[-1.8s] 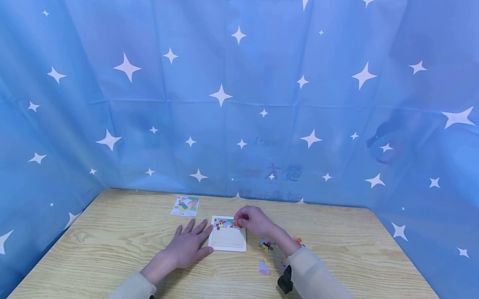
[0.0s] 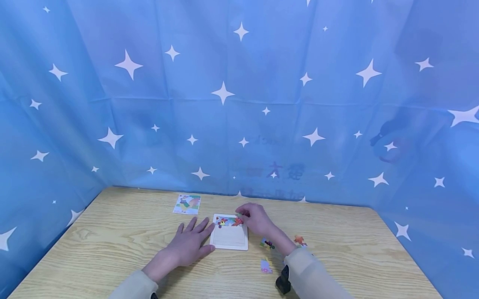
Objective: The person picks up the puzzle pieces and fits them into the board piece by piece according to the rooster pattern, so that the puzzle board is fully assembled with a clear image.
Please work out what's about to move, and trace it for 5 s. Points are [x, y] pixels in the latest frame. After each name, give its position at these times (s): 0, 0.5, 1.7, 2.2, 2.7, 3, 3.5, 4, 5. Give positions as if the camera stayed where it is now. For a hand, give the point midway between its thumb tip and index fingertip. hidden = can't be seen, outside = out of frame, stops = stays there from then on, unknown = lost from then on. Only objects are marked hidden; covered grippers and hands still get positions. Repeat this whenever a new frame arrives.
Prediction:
right hand: [244, 215] [243, 221] [243, 224] [243, 224] [243, 223] [243, 224] [244, 225] [265, 218] [271, 244]

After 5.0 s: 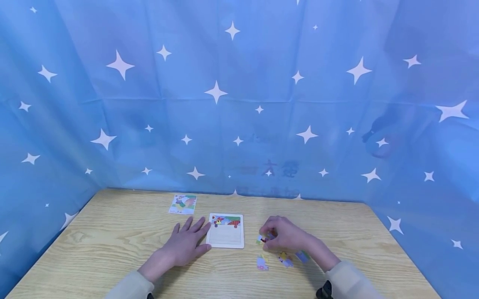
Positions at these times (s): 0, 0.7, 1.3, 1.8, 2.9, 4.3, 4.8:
dark multicolored rooster chest puzzle piece: [263, 239] [262, 239] [260, 233] [241, 225] [217, 225] [215, 229] [214, 229]
right hand: [266, 241] [264, 242] [262, 236] [245, 225] [221, 225] [218, 230] [219, 230]

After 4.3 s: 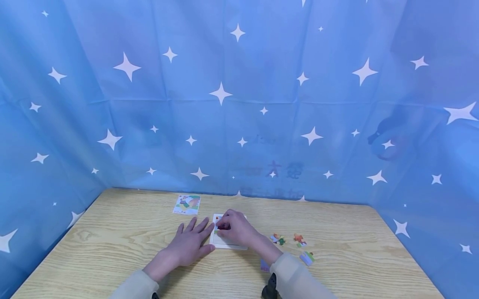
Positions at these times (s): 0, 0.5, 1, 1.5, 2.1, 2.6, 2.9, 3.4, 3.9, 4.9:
green and orange rooster body puzzle piece: [278, 239] [278, 239] [278, 239] [278, 239] [278, 239] [278, 239] [276, 239] [259, 231] [237, 228] [233, 229]
right hand: [222, 231] [222, 230] [243, 221] [275, 227] [286, 241] [286, 243] [284, 241] [268, 232] [245, 229] [240, 229]

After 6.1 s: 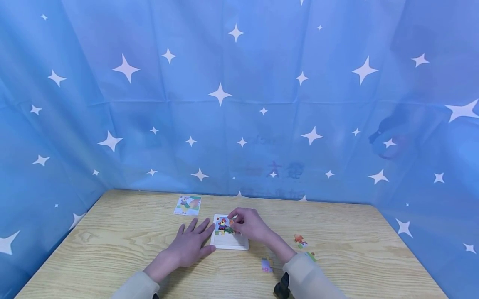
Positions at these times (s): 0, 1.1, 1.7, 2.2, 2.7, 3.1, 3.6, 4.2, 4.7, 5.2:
right hand: [235, 223] [238, 230] [236, 230] [236, 232] [270, 220] [298, 235] [305, 240] [303, 240] [305, 242] [302, 238]

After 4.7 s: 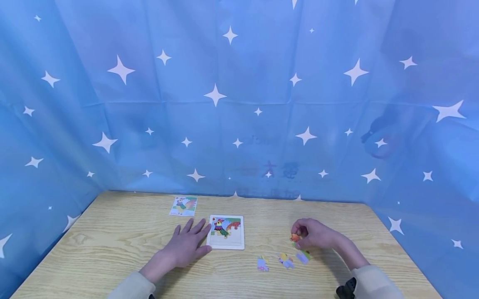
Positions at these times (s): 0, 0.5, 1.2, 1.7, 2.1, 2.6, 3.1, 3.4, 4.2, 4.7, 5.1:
orange rooster tail puzzle piece: [296, 238] [293, 234] [273, 230] [246, 226] [235, 227] stops
right hand: [300, 241] [297, 237] [276, 229] [251, 226] [240, 226] [236, 227] [235, 229] [236, 229] [241, 230] [240, 231] [244, 229]

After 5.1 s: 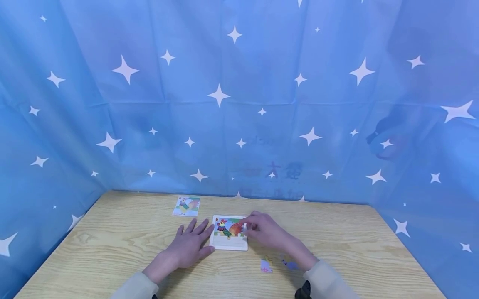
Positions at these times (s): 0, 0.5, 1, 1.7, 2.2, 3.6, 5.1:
lavender corner puzzle piece: [266, 266] [266, 266] [265, 266] [266, 265] [266, 265] [247, 247] [221, 235]
right hand: [247, 230] [267, 251] [268, 266] [271, 265] [272, 267] [252, 245] [226, 232]

